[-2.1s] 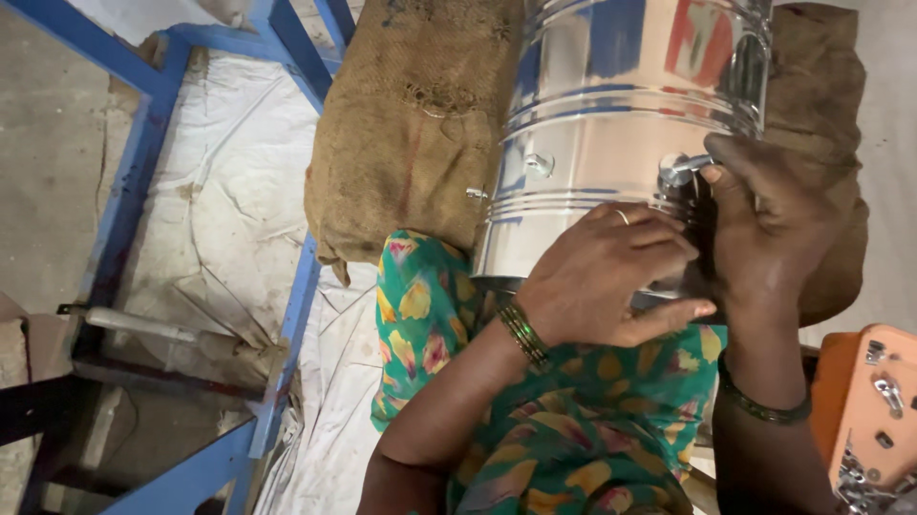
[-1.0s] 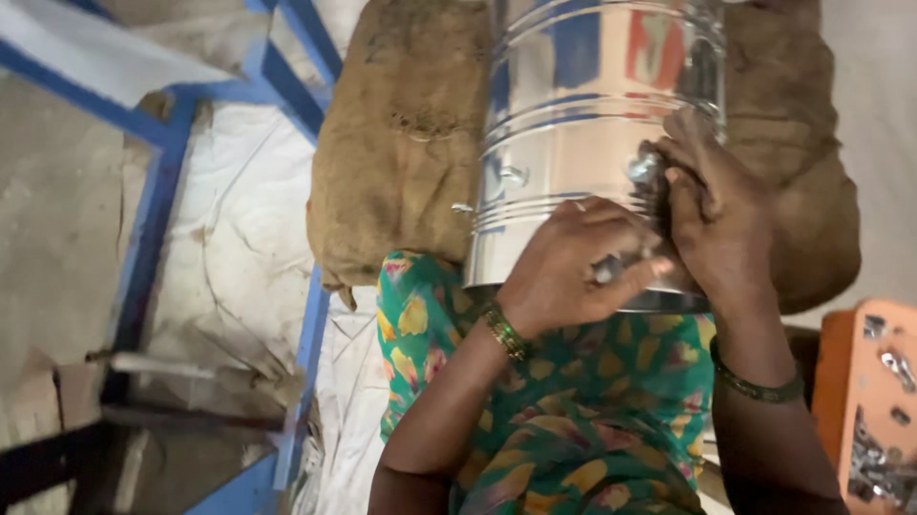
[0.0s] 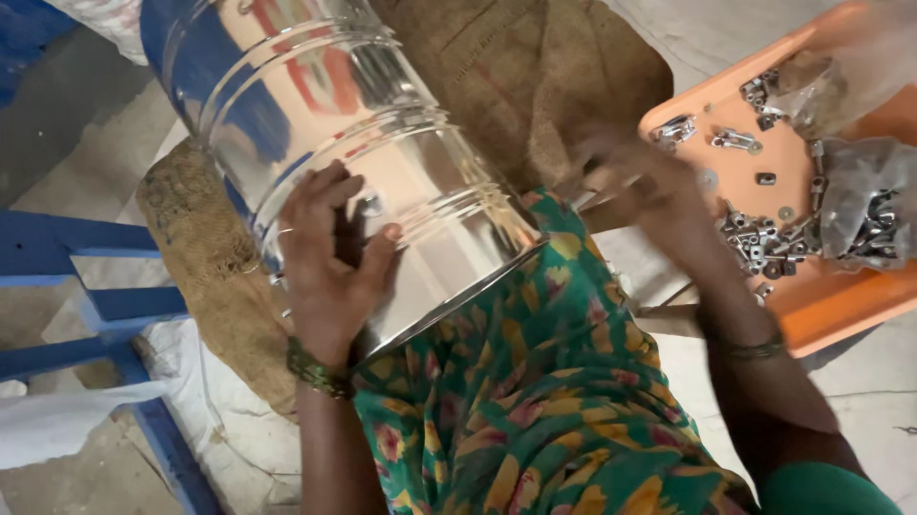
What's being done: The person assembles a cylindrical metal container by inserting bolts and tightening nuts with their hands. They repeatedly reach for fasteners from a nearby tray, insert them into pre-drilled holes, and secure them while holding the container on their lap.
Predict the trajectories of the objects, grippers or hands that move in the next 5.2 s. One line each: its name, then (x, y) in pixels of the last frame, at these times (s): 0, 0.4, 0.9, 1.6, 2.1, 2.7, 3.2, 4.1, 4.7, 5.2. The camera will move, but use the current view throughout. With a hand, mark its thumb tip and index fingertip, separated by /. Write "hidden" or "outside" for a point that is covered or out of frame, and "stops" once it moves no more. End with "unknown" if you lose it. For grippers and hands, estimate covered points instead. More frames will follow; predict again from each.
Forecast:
shiny ribbed steel container: (337, 150) (358, 153) (333, 190) (231, 241) (203, 277) (242, 238) (242, 221) (183, 246) (180, 238) (182, 238)
steel bolt with washer: (424, 185) (424, 185) (424, 185) (424, 185) (424, 185) (300, 234) (313, 210) (330, 197) (335, 203) (339, 204)
small metal nut: hidden hidden hidden (480, 198) (432, 262) hidden hidden hidden hidden hidden
left hand: (398, 227)/(354, 182) (446, 222)/(407, 170) (414, 230)/(367, 165) (332, 303)/(233, 259) (263, 326)/(187, 305) (244, 284)/(223, 285) (252, 273)/(210, 259) (260, 259)/(240, 254) stops
right hand: (603, 181)/(593, 156) (718, 121)/(717, 113) (714, 133)/(719, 132) (478, 202)/(477, 196) (430, 273)/(428, 263) (361, 230)/(344, 226) (351, 218)/(325, 213) unknown

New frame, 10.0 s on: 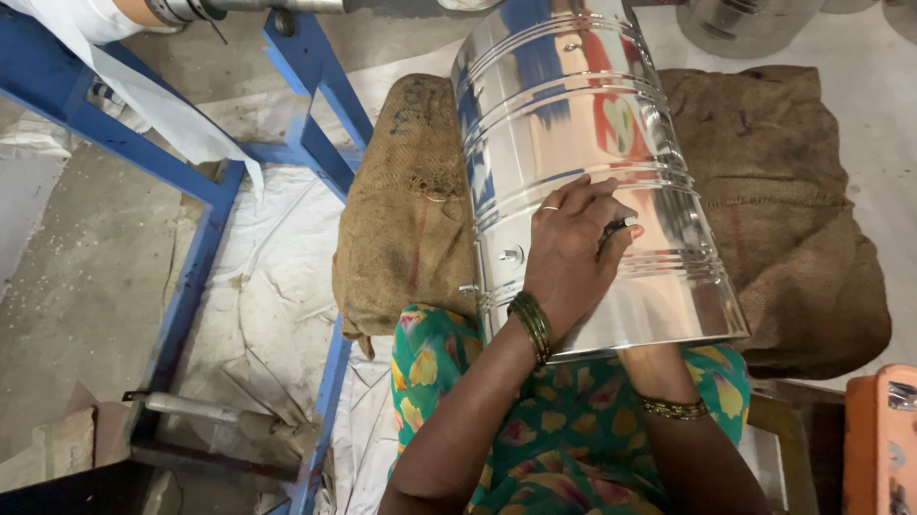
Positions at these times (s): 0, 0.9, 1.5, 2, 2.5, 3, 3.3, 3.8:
steel bolt with washer: (628, 222) (599, 224) stops
left hand: (632, 232)/(624, 216) (602, 234)/(598, 221) stops
right hand: (647, 243)/(618, 220) (622, 275)/(600, 255) (634, 282)/(604, 262) (634, 278)/(606, 256) (637, 275)/(612, 251) stops

